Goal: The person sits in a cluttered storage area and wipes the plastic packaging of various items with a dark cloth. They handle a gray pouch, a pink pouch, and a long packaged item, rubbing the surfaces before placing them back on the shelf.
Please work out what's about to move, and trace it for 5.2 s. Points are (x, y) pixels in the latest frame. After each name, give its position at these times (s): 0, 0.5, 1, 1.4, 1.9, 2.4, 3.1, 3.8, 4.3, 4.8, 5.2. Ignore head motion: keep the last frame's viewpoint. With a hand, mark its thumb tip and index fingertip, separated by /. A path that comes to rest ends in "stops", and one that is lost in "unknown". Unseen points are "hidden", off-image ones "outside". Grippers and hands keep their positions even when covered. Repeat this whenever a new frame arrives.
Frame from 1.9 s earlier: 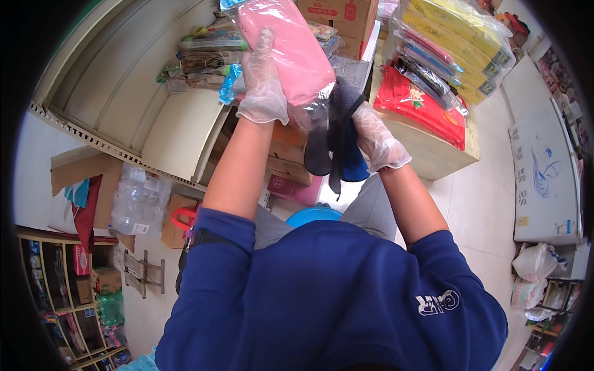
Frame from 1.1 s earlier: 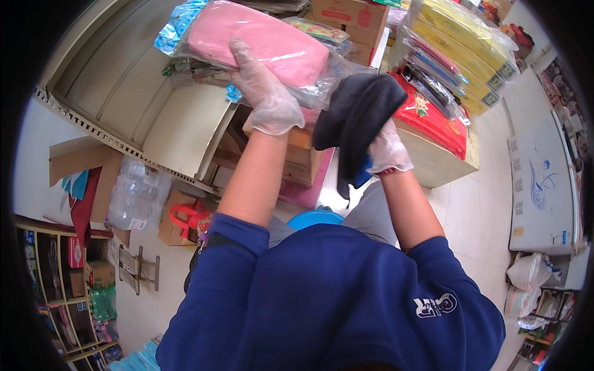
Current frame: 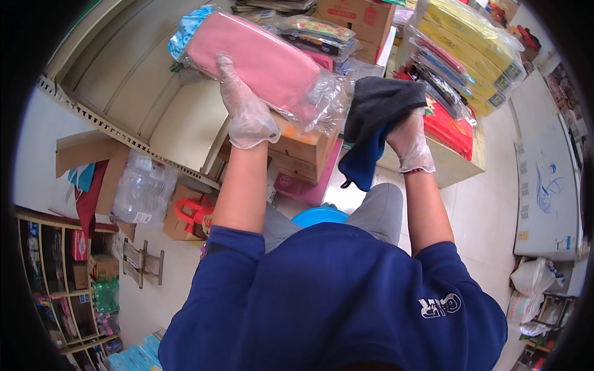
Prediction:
light pink pouch in plastic wrap: (255, 62) (290, 58) (300, 59) (295, 63) (249, 65) (283, 62) (295, 64) (278, 64) (300, 62) (279, 65) (342, 86)
dark gray and blue cloth: (376, 116) (365, 129) (368, 129) (355, 135) (372, 140) (363, 135) (360, 125) (367, 126) (353, 137) (360, 139) (384, 104)
left hand: (223, 53)/(235, 46) (267, 44)/(276, 37) (286, 44)/(289, 34) (275, 48)/(283, 42) (224, 59)/(233, 55) (261, 54)/(266, 47) (303, 67)/(287, 51) (279, 63)/(259, 52) (308, 60)/(285, 53) (272, 60)/(264, 57) (342, 80)/(331, 62)
right hand: (413, 86)/(382, 83) (399, 83)/(364, 86) (366, 96)/(348, 96) (352, 109)/(341, 101) (371, 126)/(363, 116) (392, 96)/(363, 100) (366, 96)/(363, 90) (394, 103)/(372, 95) (360, 112)/(359, 104) (376, 112)/(366, 107) (383, 99)/(364, 94)

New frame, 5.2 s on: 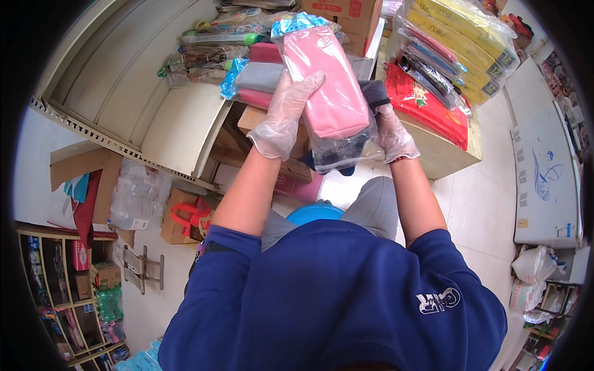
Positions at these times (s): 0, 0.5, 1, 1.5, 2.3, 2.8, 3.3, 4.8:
light pink pouch in plastic wrap: (326, 82) (339, 86) (332, 98) (272, 71) (306, 136) (321, 119) (317, 124) (247, 125)
dark gray and blue cloth: (371, 96) (375, 98) (369, 102) (412, 91) (406, 106) (364, 106) (405, 102) (386, 122)
left hand: (325, 75)/(314, 57) (291, 85)/(312, 48) (322, 114)/(355, 110) (274, 82)/(274, 59) (312, 131)/(317, 119) (330, 129)/(326, 112) (312, 137)/(310, 121) (256, 125)/(263, 114)
right hand: (370, 92)/(351, 88) (369, 89)/(359, 84) (369, 96)/(352, 92) (440, 82)/(420, 72) (424, 113)/(406, 100) (350, 107)/(360, 84) (397, 81)/(403, 75) (386, 121)/(387, 110)

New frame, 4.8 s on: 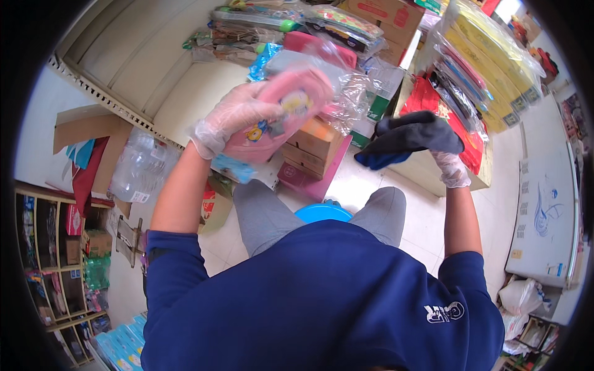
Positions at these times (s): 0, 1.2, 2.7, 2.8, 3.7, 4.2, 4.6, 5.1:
light pink pouch in plastic wrap: (278, 114) (317, 64) (332, 76) (335, 76) (459, 77) (470, 45) (466, 44) (462, 43)
dark gray and blue cloth: (411, 135) (434, 131) (368, 133) (370, 134) (471, 144) (485, 116) (476, 118) (459, 138)
stack of wrapped gray and deep pink pouches: (320, 74) (320, 74) (324, 104) (327, 104) (448, 100) (461, 63) stops
left hand: (289, 117)/(296, 106) (295, 47)/(303, 49) (297, 59)/(290, 67) (297, 60)/(291, 67) (438, 51)/(425, 54) (453, 28)/(420, 21) (454, 48)/(444, 21) (458, 65)/(469, 51)
right hand: (412, 134)/(414, 124) (450, 114)/(442, 109) (373, 117)/(365, 108) (373, 117)/(366, 107) (493, 127)/(493, 122) (499, 106)/(501, 107) (488, 115)/(489, 114) (474, 130)/(471, 127)

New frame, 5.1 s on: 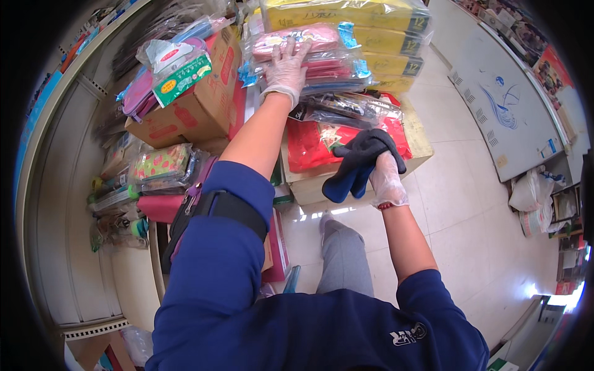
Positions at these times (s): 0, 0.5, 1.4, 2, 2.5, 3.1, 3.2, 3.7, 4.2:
dark gray and blue cloth: (362, 160) (353, 170) (261, 209) (216, 234) (208, 251) (210, 246) stops
left hand: (312, 69)/(312, 41) (322, 121)/(322, 93) (247, 290)/(255, 274) (206, 296)/(215, 286) (122, 236)/(121, 227) (112, 227)/(106, 215) (116, 223)/(112, 209) (122, 219)/(120, 210) (99, 226)/(95, 216)
right hand: (374, 136)/(369, 135) (349, 158)/(348, 156) (257, 193)/(253, 174) (202, 233)/(203, 230) (205, 254)/(197, 249) (211, 252)/(202, 243) stops

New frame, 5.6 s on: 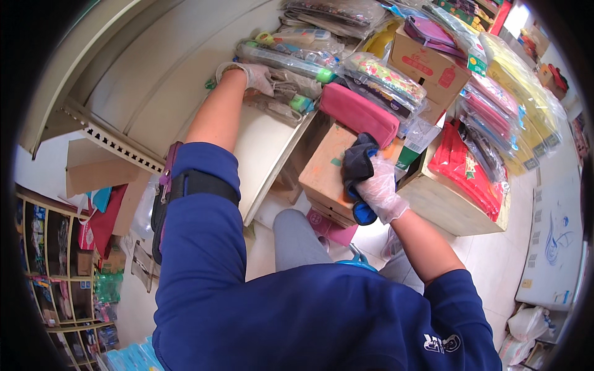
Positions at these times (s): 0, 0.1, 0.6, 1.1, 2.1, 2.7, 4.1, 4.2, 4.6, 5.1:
dark gray and blue cloth: (358, 170) (357, 169) (357, 169) (356, 169) (426, 156) (450, 209) (466, 187) (466, 187) (478, 189) (472, 184)
long clear package with green cap: (287, 62) (287, 62) (294, 65) (294, 69) (334, 140) (410, 199) (416, 206) (416, 206) (420, 208) (415, 213)
left hand: (269, 95)/(268, 79) (268, 98)/(266, 81) (275, 60)/(284, 51) (272, 60)/(279, 56) (342, 137)/(341, 135) (411, 214)/(402, 203) (407, 224)/(402, 215) (407, 224)/(403, 215) (407, 227)/(400, 219) (400, 230)/(393, 222)
right hand: (353, 174)/(355, 159) (352, 175)/(355, 158) (352, 176)/(354, 162) (351, 176)/(354, 164) (468, 142)/(452, 128) (465, 191)/(461, 185) (455, 171)/(459, 167) (458, 171)/(461, 167) (479, 167)/(471, 167) (455, 183)/(461, 167)

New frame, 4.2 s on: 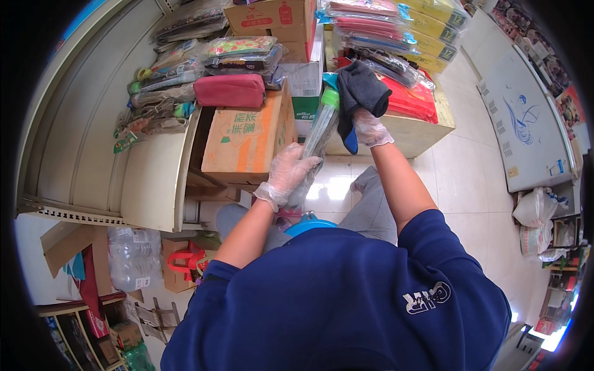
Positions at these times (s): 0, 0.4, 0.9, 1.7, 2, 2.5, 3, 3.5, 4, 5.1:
dark gray and blue cloth: (359, 96) (377, 92) (374, 92) (364, 96) (373, 94) (385, 91) (374, 92) (355, 118) (350, 93) (347, 104)
long clear package with green cap: (316, 139) (323, 140) (322, 147) (326, 151) (333, 145) (336, 135) (311, 131) (314, 134) (305, 130) (312, 125)
left hand: (317, 160)/(312, 155) (319, 163)/(313, 160) (317, 170)/(310, 166) (327, 168)/(321, 165) (328, 166)/(321, 163) (324, 158)/(317, 153) (308, 157)/(303, 161) (307, 158)/(302, 154) (303, 153)/(302, 157) (309, 150)/(305, 145)
right hand: (340, 86)/(343, 81) (363, 70)/(357, 76) (355, 101)/(352, 83) (355, 88)/(353, 76) (371, 80)/(365, 75) (385, 61)/(374, 64) (359, 74)/(362, 68) (338, 103)/(335, 81) (337, 74)/(343, 71) (325, 86)/(326, 85)

